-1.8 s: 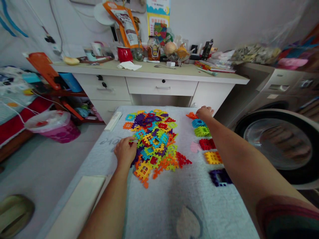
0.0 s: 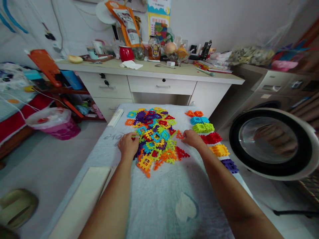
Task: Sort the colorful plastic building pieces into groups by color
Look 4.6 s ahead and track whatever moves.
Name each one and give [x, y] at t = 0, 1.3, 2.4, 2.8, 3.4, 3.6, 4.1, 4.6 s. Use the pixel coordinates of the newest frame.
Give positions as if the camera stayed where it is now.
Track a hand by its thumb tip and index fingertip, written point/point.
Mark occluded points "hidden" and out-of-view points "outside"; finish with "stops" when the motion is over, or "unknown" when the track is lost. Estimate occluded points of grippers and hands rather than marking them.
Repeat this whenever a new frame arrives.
orange plastic triangle piece: [179, 135] [194, 111] [200, 114] [200, 114] [200, 114] hidden hidden hidden
red plastic triangle piece: [181, 153] [181, 153] [180, 153] [182, 151] [182, 151] [186, 147] [214, 135] [215, 136]
right hand: [184, 139]/[185, 138] [196, 112]/[197, 110] [181, 150]/[179, 146] [182, 156]/[181, 148] [185, 155]/[183, 152] [188, 151]/[186, 149] [213, 136]/[214, 133] [217, 138]/[218, 135]

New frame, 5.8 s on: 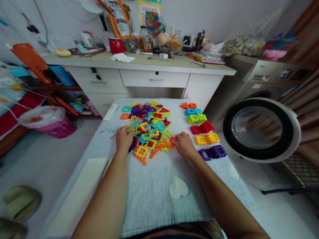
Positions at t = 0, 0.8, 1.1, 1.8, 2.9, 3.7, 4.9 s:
orange plastic triangle piece: [172, 142] [173, 143] [179, 136] [182, 121] [189, 104] [191, 105] [191, 105]
orange plastic triangle piece: [165, 145] [165, 145] [165, 145] [165, 145] [165, 145] [165, 145] [172, 135]
right hand: [174, 141]/[175, 141] [176, 143]/[177, 143] [179, 138]/[178, 135] [186, 125]/[186, 125] [189, 105]/[191, 104] [172, 139]/[172, 136] [177, 137]/[175, 135]

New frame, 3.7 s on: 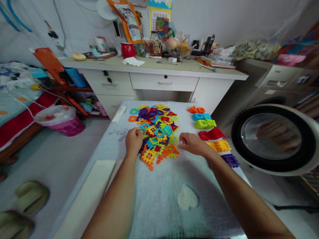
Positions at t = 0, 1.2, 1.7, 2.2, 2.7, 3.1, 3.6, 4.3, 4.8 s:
orange plastic triangle piece: [172, 151] [180, 140] [181, 140] [182, 141] [196, 108] [196, 106] [200, 109] stops
right hand: [180, 144]/[180, 142] [185, 142]/[183, 140] [182, 147]/[180, 137] [181, 148]/[182, 142] [193, 115]/[194, 108] [193, 111]/[195, 106] [195, 108]/[197, 103] [188, 116]/[185, 115] [172, 160]/[173, 149]

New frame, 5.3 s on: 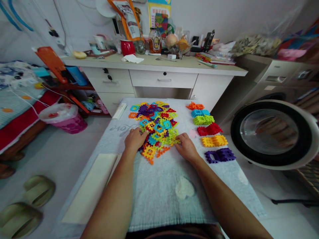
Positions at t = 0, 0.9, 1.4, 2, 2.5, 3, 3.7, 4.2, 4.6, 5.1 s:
lime green plastic triangle piece: [175, 141] [175, 140] [185, 129] [210, 118] stops
lime green plastic square piece: hidden hidden [171, 138] [171, 138] [171, 138] [171, 138] [167, 140] [174, 138] [176, 139] [183, 139]
left hand: [147, 131]/[143, 133] [139, 127]/[140, 127] [143, 129]/[143, 130] stops
right hand: [176, 145]/[174, 140] [178, 144]/[176, 139] [188, 134]/[187, 130] [213, 119]/[212, 118] [214, 119]/[213, 117] [189, 131]/[187, 129] [167, 145]/[163, 142] [179, 138]/[176, 135] [177, 147]/[175, 137] [183, 144]/[179, 134]

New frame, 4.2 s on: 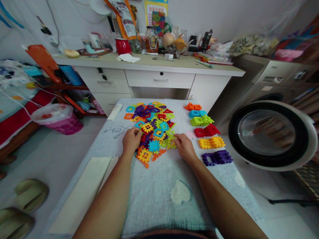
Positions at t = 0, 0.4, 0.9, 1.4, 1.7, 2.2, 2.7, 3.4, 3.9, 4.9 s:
lime green plastic square piece: [170, 140] [172, 141] [180, 141] [201, 116] [199, 117] [198, 120] [198, 120] [198, 120] [198, 120] hidden
light blue plastic square piece: hidden hidden hidden hidden hidden [159, 134] [159, 134] [163, 137] [167, 136] [180, 132]
right hand: [175, 140]/[172, 136] [174, 149]/[172, 139] [180, 146]/[176, 136] [200, 121]/[197, 114] [198, 122]/[195, 116] [194, 121]/[193, 112] [162, 141]/[159, 133] [165, 143]/[162, 140] [170, 135]/[169, 136] [182, 137]/[178, 127]

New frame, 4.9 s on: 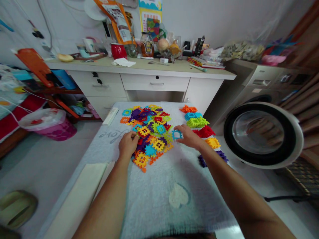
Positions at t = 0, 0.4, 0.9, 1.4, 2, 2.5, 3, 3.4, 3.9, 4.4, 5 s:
light blue plastic square piece: [177, 135] [200, 110] [199, 112] [198, 114] [197, 114] [197, 115] [197, 115] [197, 115] hidden hidden hidden
light blue plastic square piece: [161, 129] [161, 129] [161, 129] [161, 129] [161, 129] [160, 130] [170, 127] [171, 128] [193, 107] [199, 113] [198, 114]
right hand: [178, 140]/[174, 130] [199, 115]/[198, 108] unknown

